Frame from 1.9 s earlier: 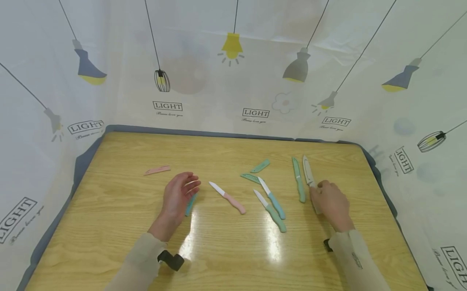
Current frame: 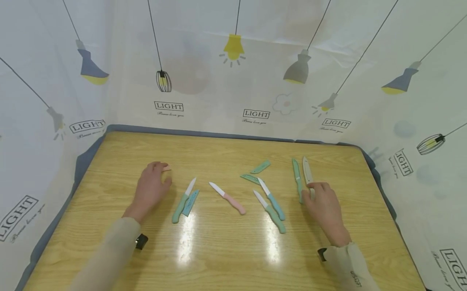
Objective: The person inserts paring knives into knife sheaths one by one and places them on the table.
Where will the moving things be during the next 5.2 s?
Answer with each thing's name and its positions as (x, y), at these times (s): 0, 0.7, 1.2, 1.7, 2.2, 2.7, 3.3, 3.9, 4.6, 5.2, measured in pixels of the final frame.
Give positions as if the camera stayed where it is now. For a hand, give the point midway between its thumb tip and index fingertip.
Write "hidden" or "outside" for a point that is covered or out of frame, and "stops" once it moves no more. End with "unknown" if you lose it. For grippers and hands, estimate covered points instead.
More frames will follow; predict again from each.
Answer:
pink knife sheath: (165, 169) (164, 170) (164, 170) (161, 164) (166, 167) (170, 173) (177, 174) (179, 175) (184, 176) (190, 177)
left hand: (172, 170) (171, 165) (169, 169) (170, 163) (173, 163) (179, 168) (184, 170) (186, 170) (191, 170) (196, 169)
right hand: (303, 186) (303, 187) (302, 189) (301, 188) (295, 190) (281, 190) (248, 189) (230, 192) (231, 196) (235, 193)

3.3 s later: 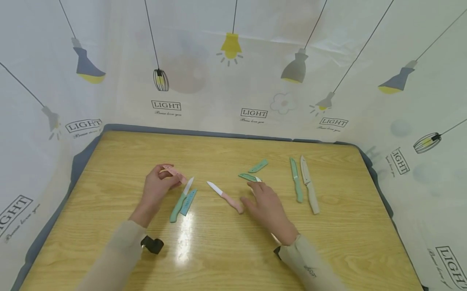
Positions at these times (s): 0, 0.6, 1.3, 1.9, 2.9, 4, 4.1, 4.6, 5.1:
pink knife sheath: (174, 173) (177, 174) (183, 176) (189, 176) (204, 177) (210, 177) (210, 177) (213, 179) (216, 180)
pink-handled paring knife: (225, 196) (225, 196) (227, 196) (231, 194) (239, 199) stops
left hand: (181, 169) (183, 170) (189, 170) (194, 169) (207, 171) (213, 172) (213, 173) (217, 176) (220, 176)
right hand: (245, 188) (228, 191) (229, 196) (232, 192) (238, 199) stops

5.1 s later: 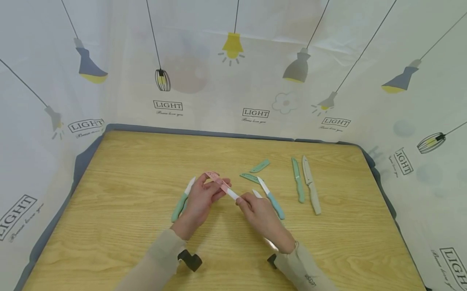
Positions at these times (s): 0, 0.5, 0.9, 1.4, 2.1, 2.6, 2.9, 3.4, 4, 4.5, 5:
pink knife sheath: (217, 180) (222, 183) (223, 184) (220, 181) (223, 183) (224, 185) (225, 183) (242, 177) (275, 168) (283, 167) (284, 168)
pink-handled paring knife: (239, 199) (238, 198) (237, 198) (237, 199) (236, 198) (236, 198) (238, 195) (251, 192) (281, 184) (287, 180) (286, 180)
left hand: (222, 176) (225, 178) (226, 179) (225, 176) (230, 180) (230, 181) (232, 180) (227, 179) (219, 179) (216, 180) (203, 175)
right hand: (238, 199) (238, 198) (237, 198) (241, 201) (239, 202) (239, 200) (242, 197) (252, 194) (279, 186) (286, 186) (286, 185)

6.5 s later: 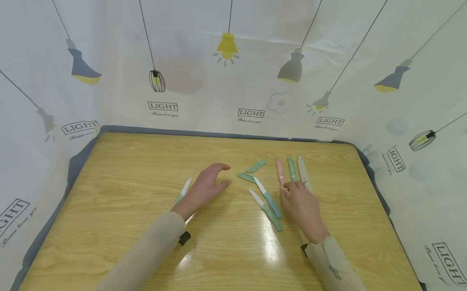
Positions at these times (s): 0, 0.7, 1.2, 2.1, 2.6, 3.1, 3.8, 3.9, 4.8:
green knife sheath: (246, 177) (246, 177) (247, 178) (242, 179) (232, 172) (223, 172) (217, 173) stops
left hand: (231, 173) (246, 173) (249, 176) (241, 175) (233, 170) (227, 166) (220, 162) stops
right hand: (281, 188) (278, 193) (278, 193) (278, 193) (276, 194) (271, 199) (266, 209) stops

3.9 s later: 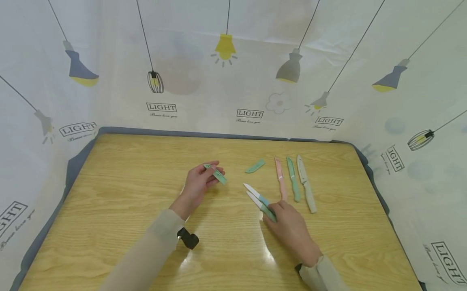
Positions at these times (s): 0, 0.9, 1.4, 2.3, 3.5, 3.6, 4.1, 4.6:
green-handled paring knife: (265, 209) (264, 210) (264, 211) (261, 201) (249, 198) (249, 198) (241, 199) (239, 199)
left hand: (219, 163) (217, 165) (216, 166) (215, 167) (214, 171) stops
right hand: (266, 209) (263, 208) (264, 209) (260, 199) (248, 198) (247, 199) (241, 200) (238, 198)

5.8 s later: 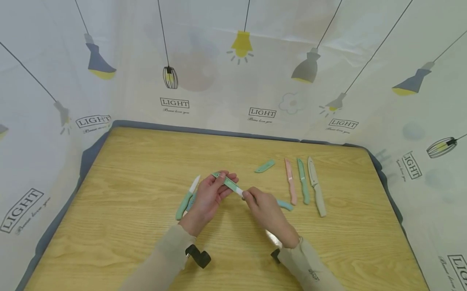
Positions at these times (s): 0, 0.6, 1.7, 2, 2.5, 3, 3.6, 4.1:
green knife sheath: (228, 183) (231, 185) (234, 183) (238, 184) (271, 162) (280, 158) (281, 168) (281, 168)
green-handled paring knife: (244, 196) (243, 195) (248, 192) (251, 193) (275, 177) (281, 174) (282, 180) (282, 180)
left hand: (228, 172) (232, 175) (234, 173) (238, 173) (234, 173) (227, 173) (223, 175) (222, 175)
right hand: (244, 194) (243, 194) (250, 193) (253, 194) (273, 180) (280, 181) (280, 186) (280, 186)

